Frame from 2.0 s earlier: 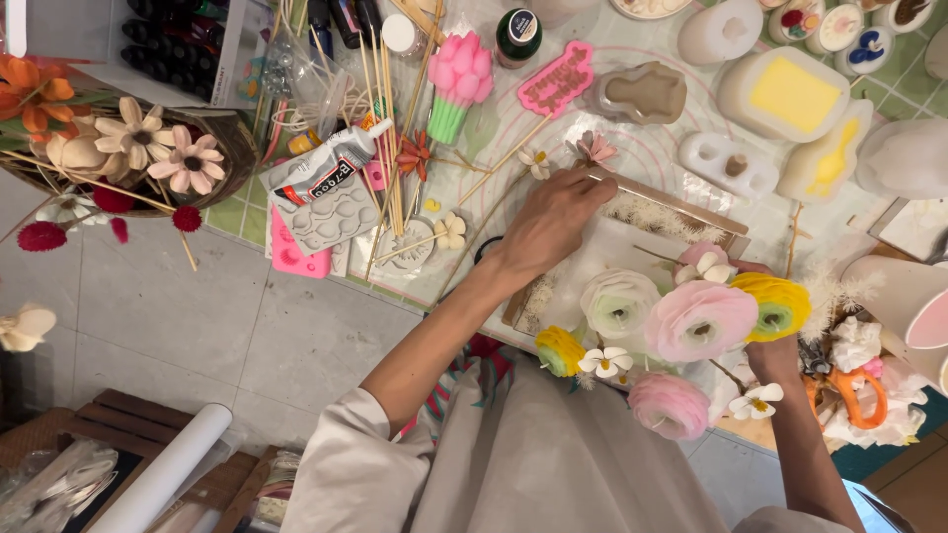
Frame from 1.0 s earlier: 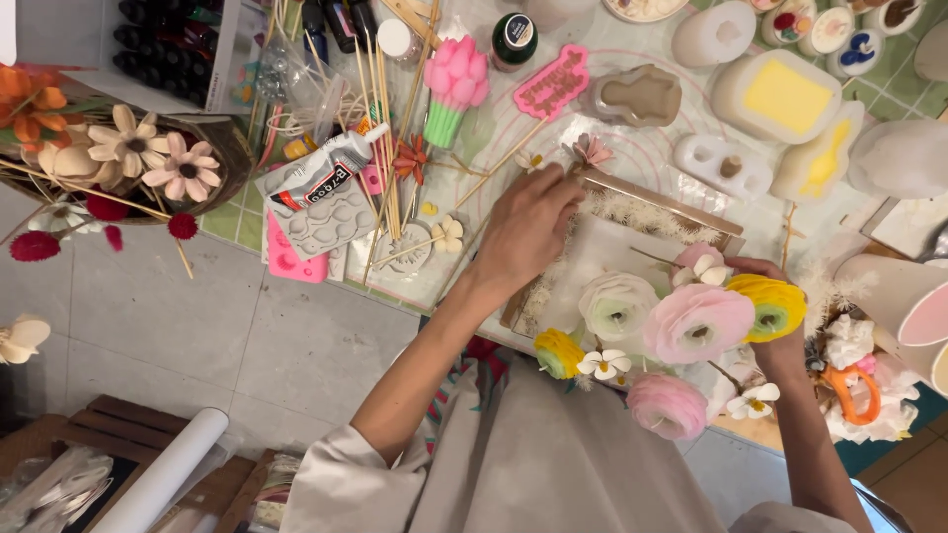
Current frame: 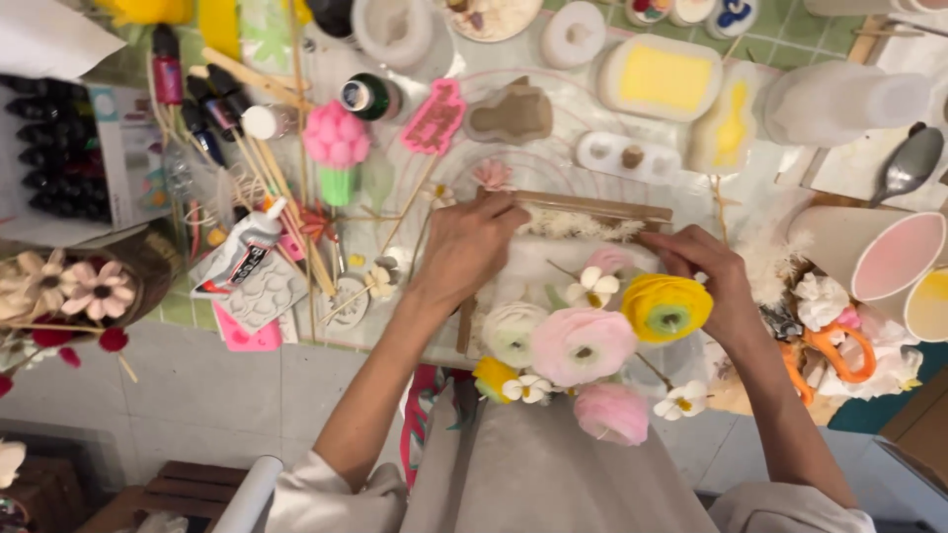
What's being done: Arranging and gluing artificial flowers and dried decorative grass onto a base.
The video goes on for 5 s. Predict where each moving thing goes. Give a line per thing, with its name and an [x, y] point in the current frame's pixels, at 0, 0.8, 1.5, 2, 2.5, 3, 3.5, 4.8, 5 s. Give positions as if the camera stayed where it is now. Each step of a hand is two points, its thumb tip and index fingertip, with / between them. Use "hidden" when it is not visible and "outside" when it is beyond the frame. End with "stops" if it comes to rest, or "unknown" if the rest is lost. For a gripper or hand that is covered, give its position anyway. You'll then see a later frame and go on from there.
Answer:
left hand: [500, 229]/[519, 218] [504, 240]/[531, 223] [482, 250]/[504, 231] [489, 248]/[494, 235] [459, 308]/[463, 295] [473, 257]/[484, 243] [509, 371]/[516, 373] [594, 387]/[609, 381] [628, 393]/[639, 390]
right hand: [662, 260]/[649, 233] [665, 265]/[611, 243] [672, 261]/[633, 238] [693, 279]/[686, 246] [718, 286]/[719, 274] [666, 366]/[664, 350] [623, 387]/[618, 372] [722, 383]/[715, 362] [847, 368]/[857, 349]

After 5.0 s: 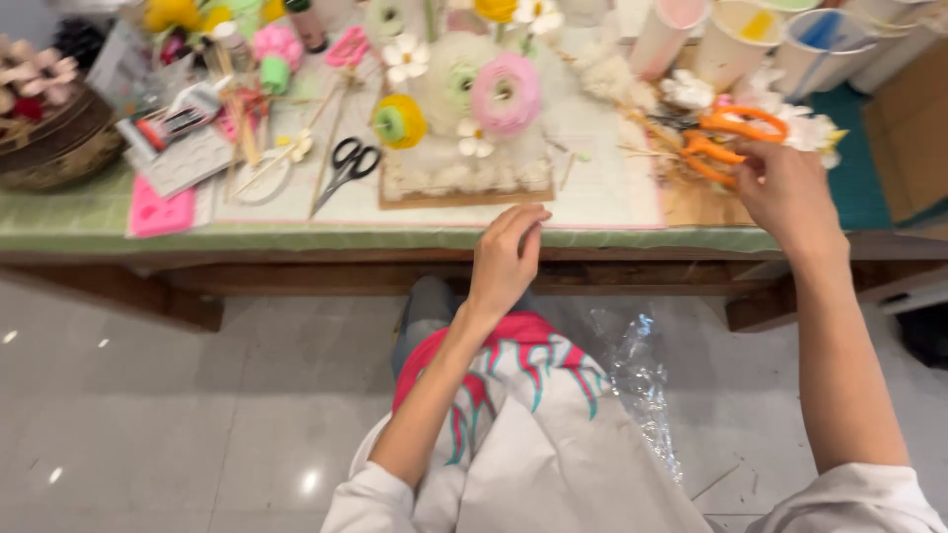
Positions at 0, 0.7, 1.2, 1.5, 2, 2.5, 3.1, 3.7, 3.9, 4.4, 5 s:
orange-handled shears: [714, 136] [695, 138] [718, 119] [724, 110] [676, 95] [662, 98] [671, 112] [619, 62] stops
long dried grass branch: [667, 145] [660, 167] [691, 183] [683, 172] [683, 166] [687, 162] [592, 30] stops
small white dried grass tuft: hidden hidden hidden hidden hidden hidden [650, 60] [631, 54] [591, 49] [520, 74] [500, 109]
left hand: [535, 224]/[540, 207] [591, 48]/[583, 37] [595, 59]/[593, 53] [601, 54]/[597, 55] [601, 54]/[597, 55] [605, 55]/[601, 58] [642, 47]/[645, 45] unknown
right hand: [733, 171]/[729, 153] [706, 172]/[710, 116] [713, 146]/[724, 104] [721, 141]/[733, 91] [664, 121]/[687, 78] [652, 120]/[672, 82] [657, 114]/[678, 73] [619, 63]/[620, 67] [576, 57]/[578, 64] [530, 77]/[526, 82] [511, 111]/[511, 112]

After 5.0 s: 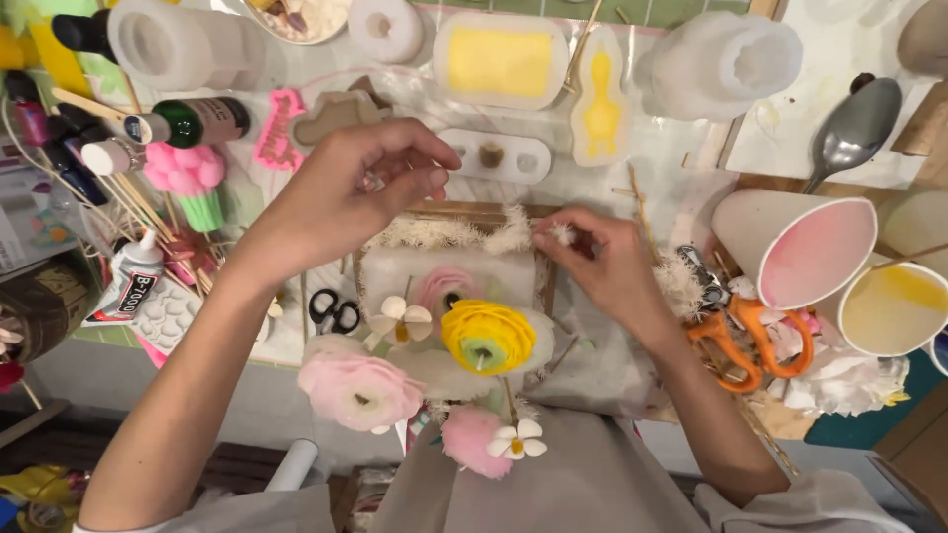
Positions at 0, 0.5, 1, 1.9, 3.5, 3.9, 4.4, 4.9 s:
orange-handled shears: [736, 323] [736, 323] [736, 323] [736, 323] [736, 323] [849, 401] [889, 401] [879, 454]
long dried grass branch: [693, 318] [693, 318] [693, 318] [693, 318] [693, 318] [693, 318] [822, 485] outside
small white dried grass tuft: [521, 228] [513, 238] [513, 248] [520, 258] hidden hidden hidden hidden
left hand: [439, 181]/[454, 168] [441, 186]/[454, 175] [452, 201]/[461, 188] [465, 263]/[501, 254] unknown
right hand: [539, 241]/[540, 231] [525, 247]/[533, 231] [545, 266]/[529, 246] [558, 277]/[544, 256] [946, 431]/outside [834, 370]/[906, 307] [867, 354]/[918, 297] [848, 383]/[907, 332]

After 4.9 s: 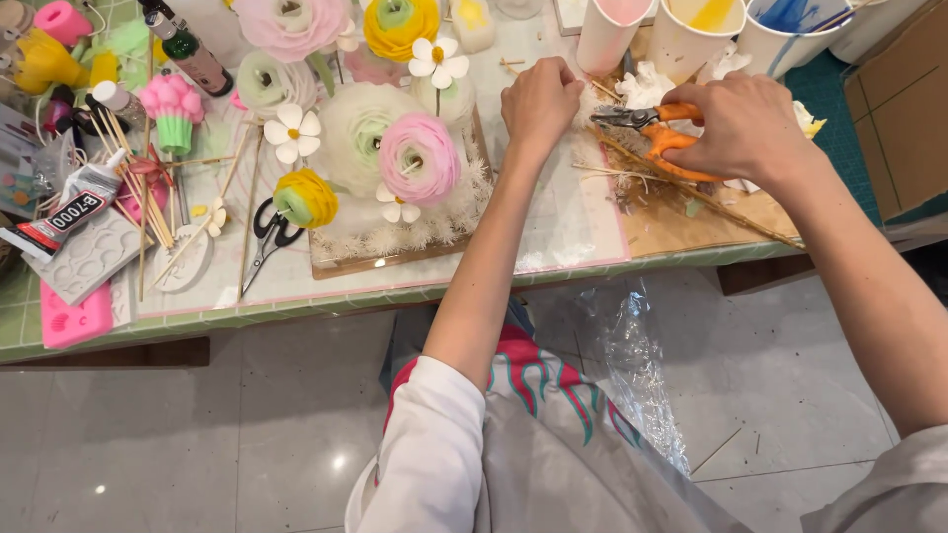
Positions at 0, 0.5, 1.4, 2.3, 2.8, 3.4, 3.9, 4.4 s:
orange-handled shears: [667, 130] [656, 119] [688, 134] [688, 134] [688, 134] [665, 112] [657, 133] [654, 136]
fluffy white dried grass sprig: [584, 107] [589, 79] [624, 83] [617, 111] [619, 100] [583, 86] stops
left hand: [576, 83]/[568, 85] [584, 63]/[576, 67] [600, 65]/[609, 62] [587, 99]/[589, 98] [588, 114]/[593, 119] [554, 95]/[559, 99] [550, 90]/[557, 93] [563, 93]/[570, 97]
right hand: [666, 156]/[672, 102] [657, 144]/[664, 90] [642, 80]/[643, 76] [635, 105]/[625, 97] [658, 122]/[652, 98] [660, 135]/[663, 81] [635, 167]/[635, 149] [621, 167]/[622, 155]

